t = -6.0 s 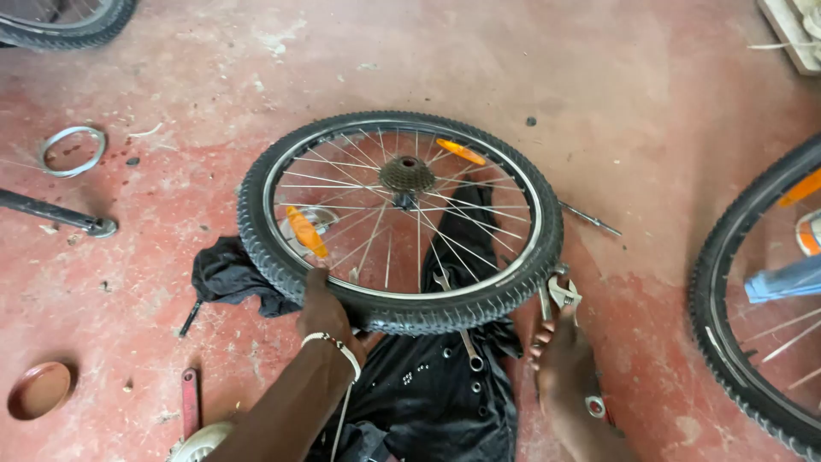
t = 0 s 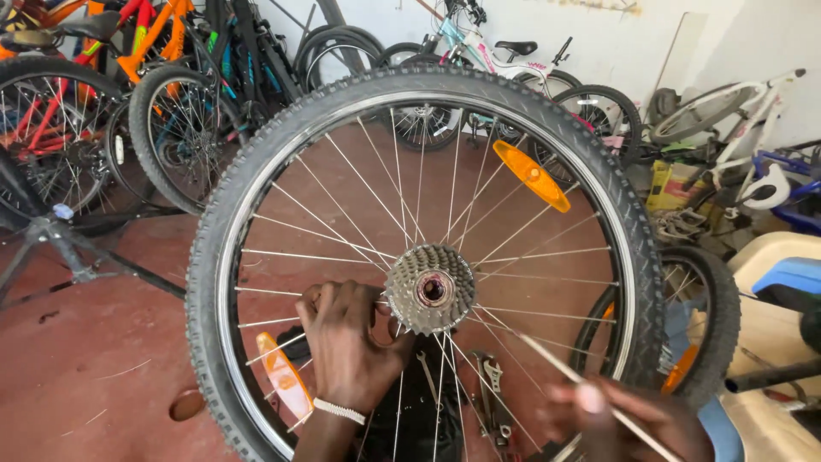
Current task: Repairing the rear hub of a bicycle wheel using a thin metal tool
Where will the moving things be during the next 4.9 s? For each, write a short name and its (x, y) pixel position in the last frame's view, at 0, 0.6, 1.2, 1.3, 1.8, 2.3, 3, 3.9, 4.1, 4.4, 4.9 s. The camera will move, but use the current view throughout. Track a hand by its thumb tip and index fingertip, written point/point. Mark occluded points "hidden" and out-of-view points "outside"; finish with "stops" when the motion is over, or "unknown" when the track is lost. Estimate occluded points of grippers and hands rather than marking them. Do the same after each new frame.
bicycle rear wheel with sprocket cluster: (426, 285) (432, 266) (419, 276) (417, 276) (407, 272) stops
long thin metal tool: (597, 395) (521, 379) (575, 358) (565, 375) (500, 394) (462, 423) (433, 410) (495, 414) (563, 332) (582, 342) (609, 374)
left hand: (411, 324)/(389, 300) (417, 332)/(392, 303) (416, 336)/(391, 306) (413, 336)/(390, 308) (406, 334)/(382, 312) (407, 336)/(380, 319) (406, 339)/(381, 320) (406, 340)/(382, 319) (407, 341)/(382, 318) (408, 338)/(382, 320) (413, 339)/(385, 315)
right hand: (563, 395)/(548, 384) (493, 365)/(484, 338) (499, 340)/(468, 311) (495, 343)/(465, 318) (475, 378)/(472, 353) (435, 402)/(426, 354) (425, 413)/(419, 356) (456, 364)/(439, 332) (473, 334)/(462, 317) (487, 330)/(474, 319) (504, 337)/(488, 326)

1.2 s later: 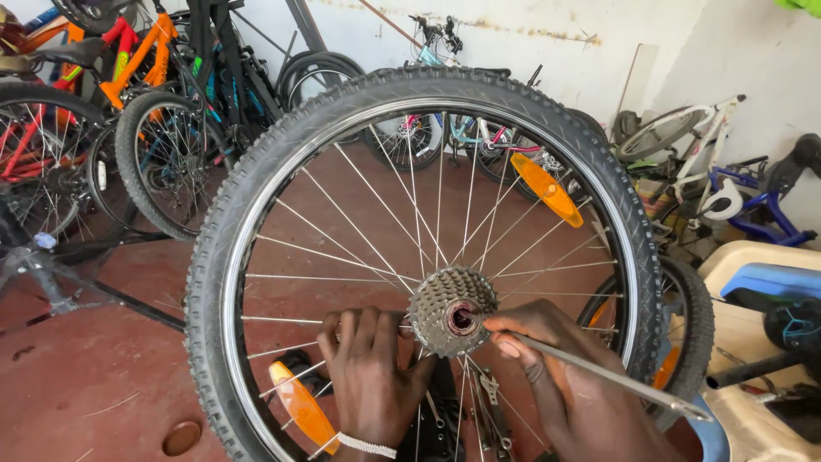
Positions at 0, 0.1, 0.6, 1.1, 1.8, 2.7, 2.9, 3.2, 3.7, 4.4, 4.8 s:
long thin metal tool: (593, 368) (585, 385) (525, 406) (490, 437) (460, 427) (523, 425) (579, 344) (600, 353) (626, 381) (591, 321) (605, 407)
right hand: (519, 355)/(489, 329) (516, 358)/(487, 335) (500, 393)/(494, 369) (460, 419)/(450, 372) (450, 431)/(443, 375) (480, 380)/(464, 350) (494, 351)/(482, 335) (510, 346)/(495, 336) (527, 352)/(508, 343) (513, 326)/(491, 330) (537, 369)/(517, 353)

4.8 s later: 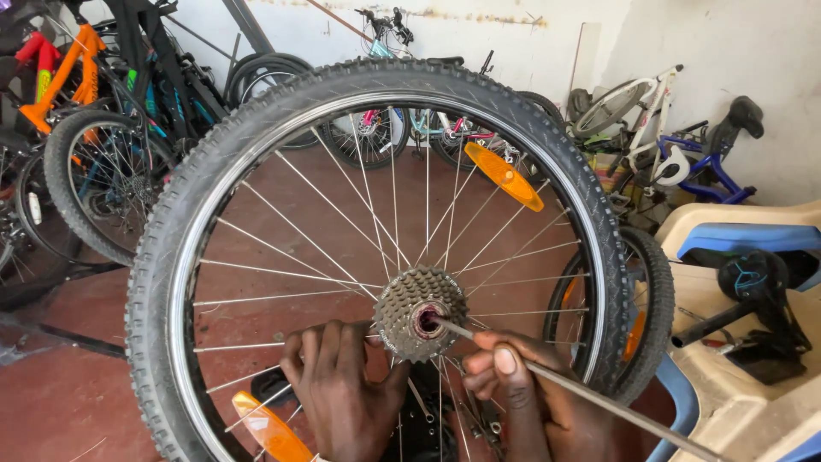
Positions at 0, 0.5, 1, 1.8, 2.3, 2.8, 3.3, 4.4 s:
bicycle rear wheel with sprocket cluster: (391, 295) (406, 298) (409, 299) (407, 299) (403, 298) (401, 302) (419, 301) (419, 314)
long thin metal tool: (577, 389) (576, 364) (559, 397) (548, 391) (573, 333) (612, 353) (554, 439) (394, 400)
left hand: (404, 360)/(376, 338) (403, 362)/(378, 338) (401, 360)/(377, 337) (403, 363)/(380, 336) (399, 367)/(377, 336) (401, 365)/(376, 343) (409, 371)/(382, 353) (381, 368)/(387, 391)
right hand: (509, 359)/(489, 344) (494, 341)/(481, 333) (493, 365)/(483, 346) (507, 379)/(485, 357) (498, 331)/(476, 328) (529, 341)/(503, 331) (531, 432)/(508, 402) (398, 428)/(401, 435)

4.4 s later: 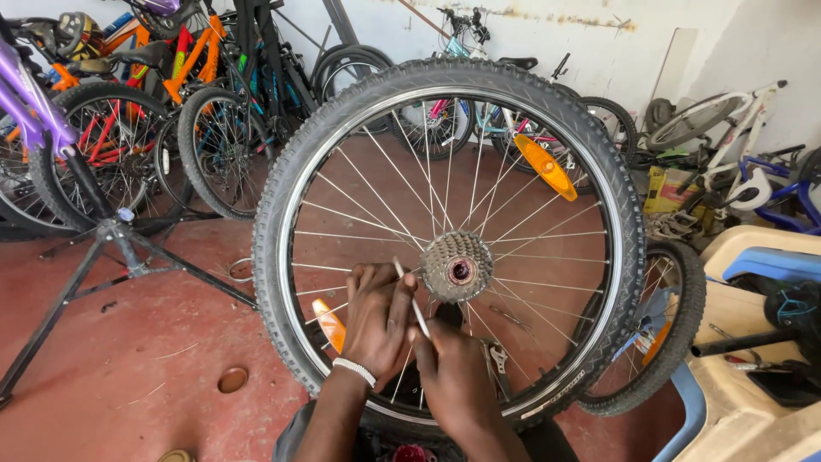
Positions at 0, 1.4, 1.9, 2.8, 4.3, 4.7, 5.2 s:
long thin metal tool: (421, 318) (397, 351) (396, 348) (392, 350) (389, 343) stops
left hand: (415, 285)/(416, 310) (405, 294)/(410, 297) stops
right hand: (421, 338)/(423, 345) (447, 318)/(460, 276) (453, 332)/(461, 291) (420, 292)/(421, 284) (442, 304)/(452, 273) (450, 307)/(459, 277) (473, 317)/(465, 284)

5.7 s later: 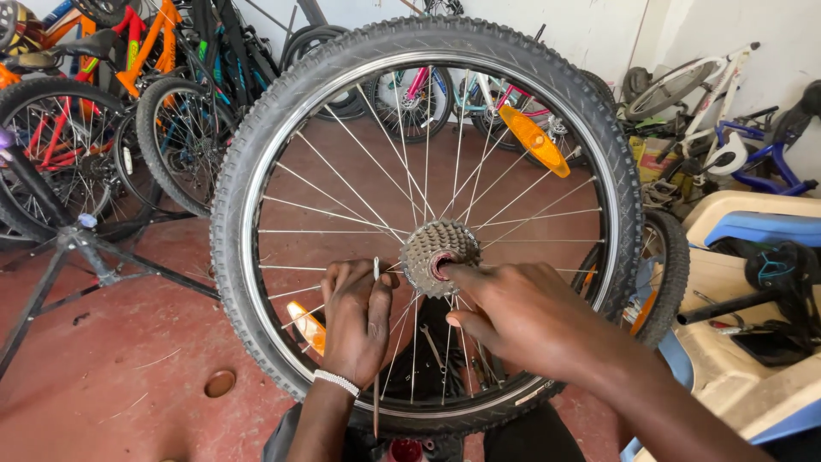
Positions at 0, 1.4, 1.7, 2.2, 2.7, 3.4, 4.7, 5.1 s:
long thin metal tool: (376, 349) (380, 356) (380, 358) (451, 332) (568, 297) (539, 321) (524, 336) (512, 327)
left hand: (389, 280)/(396, 296) (390, 282)/(399, 296) (386, 279)/(398, 298) (397, 270)/(391, 283) (430, 286)/(405, 271) stops
right hand: (462, 319)/(454, 279) (456, 319)/(449, 269) (446, 321)/(449, 304) (437, 376)/(428, 375) (498, 287)/(489, 270) (473, 293)/(477, 278) (464, 300)/(472, 284) (459, 298)/(467, 282)

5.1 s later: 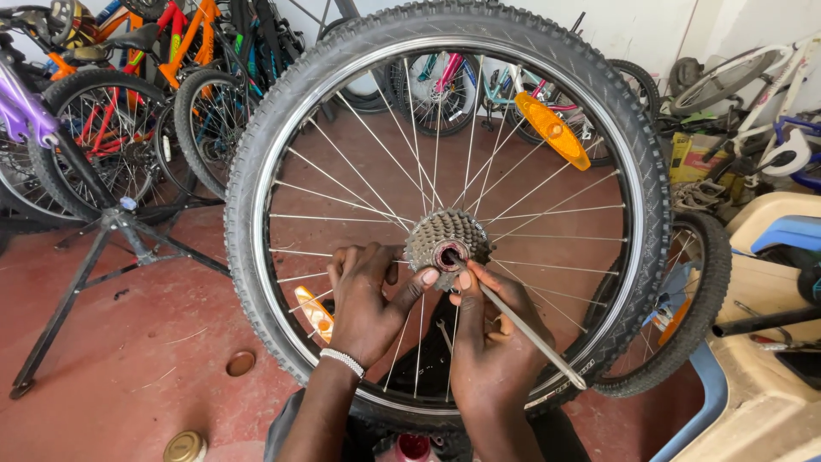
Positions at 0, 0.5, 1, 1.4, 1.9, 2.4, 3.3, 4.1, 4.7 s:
bicycle rear wheel with sprocket cluster: (446, 228) (448, 229) (447, 235) (447, 227) (444, 229) (446, 229) (445, 233) (448, 231) (365, 204)
long thin metal tool: (518, 321) (520, 324) (540, 322) (564, 291) (551, 322) (531, 324) (562, 309) (622, 311) (530, 332)
left hand: (435, 276)/(412, 261) (435, 277)/(412, 259) (437, 277)/(411, 261) (436, 276)/(412, 262) (435, 276)/(411, 264) (436, 278)/(410, 265) (437, 278)/(411, 264) (455, 308)/(411, 263) (359, 256)/(360, 257)
right hand: (463, 287)/(473, 270) (465, 288)/(473, 274) (476, 288)/(482, 273) (491, 277)/(488, 269) (475, 293)/(474, 272) (467, 290)/(472, 271) (488, 284)/(487, 273) (558, 286)/(541, 279) (519, 305)/(491, 312)

